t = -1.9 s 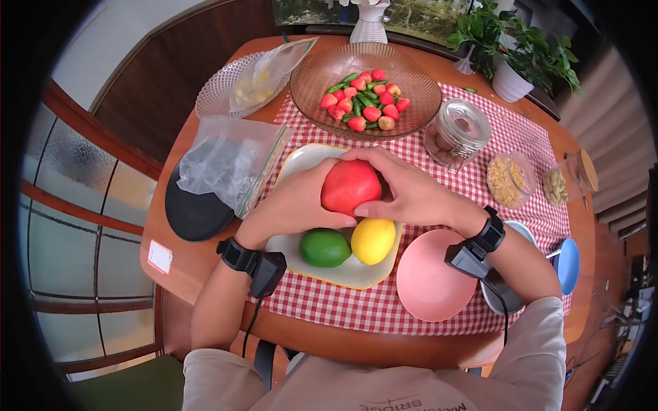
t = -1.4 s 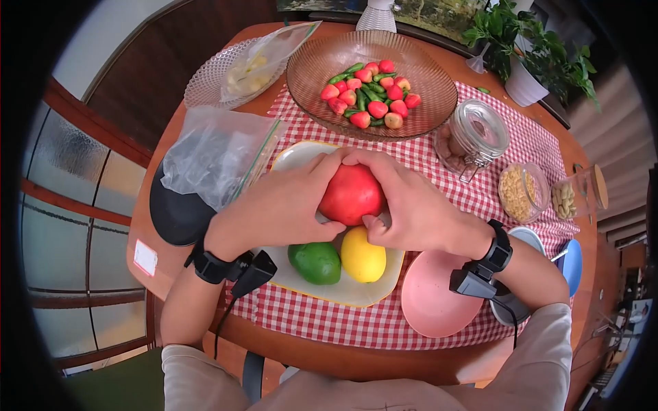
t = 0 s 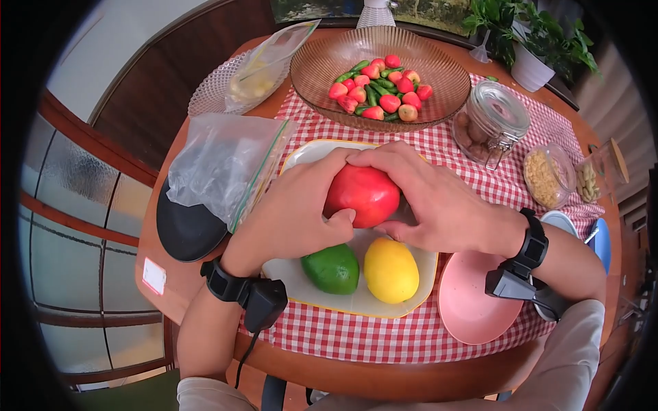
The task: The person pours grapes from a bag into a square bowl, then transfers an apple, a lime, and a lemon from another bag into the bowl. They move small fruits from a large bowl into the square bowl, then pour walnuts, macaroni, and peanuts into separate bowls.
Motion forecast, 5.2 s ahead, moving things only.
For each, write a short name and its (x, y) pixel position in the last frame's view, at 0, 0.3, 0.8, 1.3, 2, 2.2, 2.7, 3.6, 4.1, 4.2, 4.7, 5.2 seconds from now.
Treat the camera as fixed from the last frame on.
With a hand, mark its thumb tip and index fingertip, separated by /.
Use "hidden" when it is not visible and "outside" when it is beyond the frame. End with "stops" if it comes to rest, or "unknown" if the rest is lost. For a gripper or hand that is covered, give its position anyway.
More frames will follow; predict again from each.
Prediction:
red apple: (363, 195) (369, 196) (373, 193) (364, 190) (364, 185) (357, 188) (366, 185) (365, 198) (361, 204) stops
left hand: (351, 213)/(356, 159) (358, 222)/(369, 138) (366, 230)/(381, 128) (364, 229)/(364, 133) (358, 231)/(366, 134) (370, 235)/(365, 140) (359, 228)/(371, 138) (382, 247)/(375, 143) (370, 249)/(383, 147) (371, 250)/(385, 150) stops
right hand: (384, 227)/(358, 159) (381, 235)/(361, 153) (394, 220)/(374, 154) (389, 212)/(370, 154) (379, 216)/(377, 149) (375, 212)/(387, 174) (382, 226)/(369, 141) (385, 249)/(379, 174) (405, 211)/(372, 178) (403, 206)/(373, 174) (412, 226)/(369, 180) (405, 224)/(373, 183)

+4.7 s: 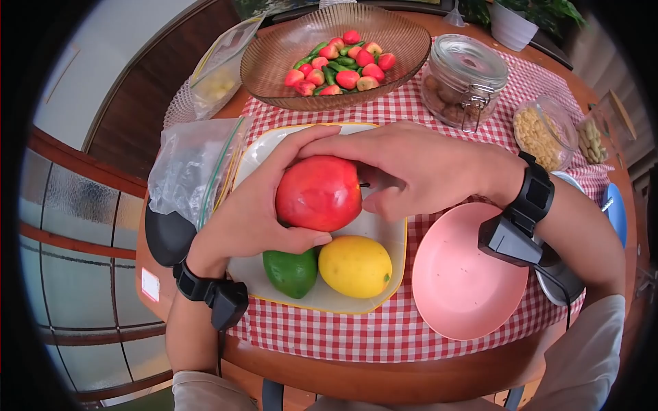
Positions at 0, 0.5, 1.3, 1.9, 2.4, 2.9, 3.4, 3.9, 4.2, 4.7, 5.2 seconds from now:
red apple: (319, 193) (316, 193) (318, 195) (319, 190) (315, 176) (311, 158) (327, 176) (318, 175) (319, 170) (314, 180) (311, 181)
left hand: (328, 243)/(333, 130) (327, 243)/(332, 130) (334, 249)/(335, 131) (337, 240)/(326, 122) (334, 234)/(312, 117) (318, 209)/(300, 114) (326, 227)/(312, 123) (325, 219)/(311, 119) (324, 221)/(312, 117) (324, 230)/(308, 136) (323, 235)/(307, 137)
right hand: (369, 207)/(317, 162) (363, 206)/(324, 165) (362, 203)/(326, 164) (367, 197)/(305, 151) (334, 199)/(303, 128) (341, 144)/(347, 131) (336, 142)/(367, 139) (348, 150)/(352, 140) (343, 145)/(353, 134) (336, 159)/(355, 159) (340, 175)/(354, 161)

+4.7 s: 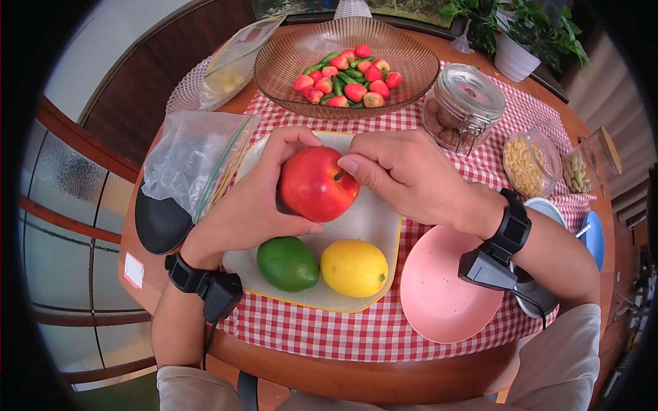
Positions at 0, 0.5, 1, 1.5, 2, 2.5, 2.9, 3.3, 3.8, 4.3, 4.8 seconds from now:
red apple: (319, 184) (317, 185) (317, 186) (317, 185) (326, 189) (329, 185) stops
left hand: (322, 232)/(317, 142) (320, 236)/(316, 143) (321, 233)/(317, 144) (322, 233)/(317, 144) (322, 230)/(320, 145) (321, 228)/(321, 150) (326, 240)/(330, 157) (325, 232)/(333, 155) (326, 231)/(326, 154) (328, 234)/(326, 150) (328, 223)/(321, 149)
right hand: (344, 167)/(359, 169) (346, 182)/(359, 171) (349, 183)/(358, 171) (348, 187)/(355, 171) (352, 211)/(314, 162) (342, 223)/(315, 152) (343, 234)/(334, 154) (344, 222)/(348, 152) (354, 223)/(325, 151) (353, 220)/(326, 154) (351, 216)/(314, 164)

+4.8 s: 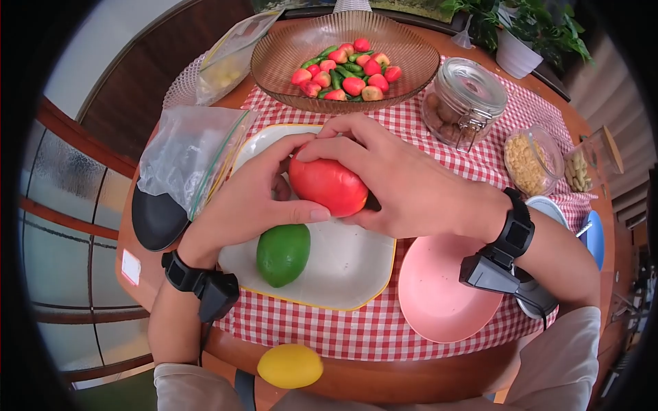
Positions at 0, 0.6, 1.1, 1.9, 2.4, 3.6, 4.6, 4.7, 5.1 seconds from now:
red apple: (328, 183) (326, 178) (325, 178) (320, 167) (329, 173) (317, 162) (311, 168) (312, 168) (314, 173)
left hand: (325, 219)/(318, 143) (325, 208)/(318, 144) (325, 206)/(321, 143) (321, 213)/(314, 132) (322, 211)/(319, 138) (323, 207)/(313, 127) (317, 209)/(311, 126) (320, 212)/(312, 126) (319, 216)/(312, 118)
right hand: (348, 213)/(309, 159) (345, 207)/(310, 155) (344, 207)/(309, 153) (344, 209)/(316, 133) (351, 208)/(304, 138) (341, 201)/(317, 124) (358, 186)/(303, 138) (357, 186)/(303, 136) (348, 183)/(305, 141)

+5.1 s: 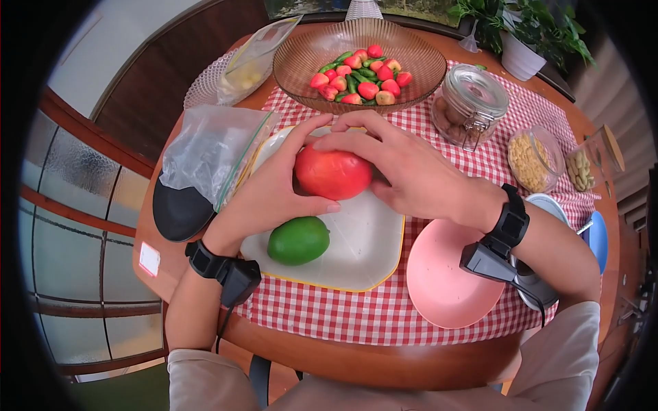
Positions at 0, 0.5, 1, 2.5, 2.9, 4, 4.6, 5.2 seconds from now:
red apple: (333, 170) (326, 154) (326, 176) (340, 154) (346, 182) (352, 154) (360, 203) (343, 244)
green lime: (298, 240) (298, 240) (298, 240) (298, 240) (298, 240) (298, 240) (290, 151) (333, 176)
left hand: (337, 208)/(331, 120) (333, 202)/(309, 92) (333, 213)/(332, 138) (282, 173)/(302, 110) (334, 211)/(339, 144) (305, 163)/(305, 98) (317, 198)/(307, 122) (330, 184)/(325, 157)
right hand: (363, 179)/(327, 140) (352, 204)/(346, 128) (352, 209)/(328, 146) (356, 198)/(333, 159) (352, 212)/(333, 161) (359, 210)/(323, 171) (352, 228)/(331, 182) (352, 202)/(333, 148)

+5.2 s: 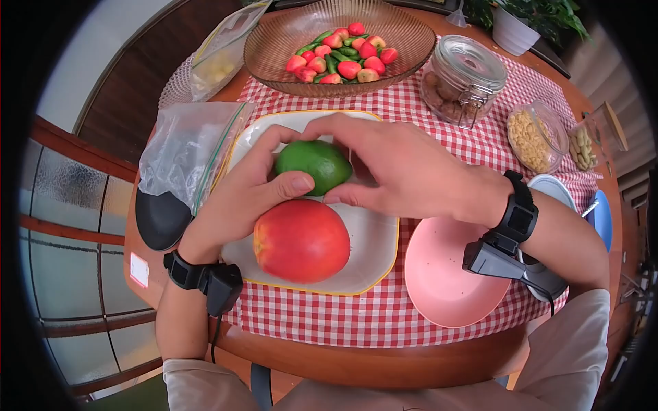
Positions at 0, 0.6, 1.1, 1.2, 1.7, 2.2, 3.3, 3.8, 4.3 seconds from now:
green lime: (313, 166) (308, 160) (310, 167) (304, 163) (305, 162) (306, 160) (299, 167) (296, 154) (319, 159)
left hand: (310, 176)/(305, 146) (324, 195)/(312, 140) (323, 193)/(310, 143) (322, 192)/(309, 144) (330, 194)/(312, 139) (312, 176)/(302, 114) (319, 191)/(322, 150) (316, 166)/(314, 123) (306, 159)/(306, 120)
right hand: (337, 194)/(311, 134) (339, 179)/(310, 129) (321, 182)/(320, 139) (334, 174)/(329, 139) (340, 169)/(300, 121) (331, 183)/(292, 120) (334, 183)/(321, 140) (320, 169)/(317, 130) (314, 193)/(304, 122)

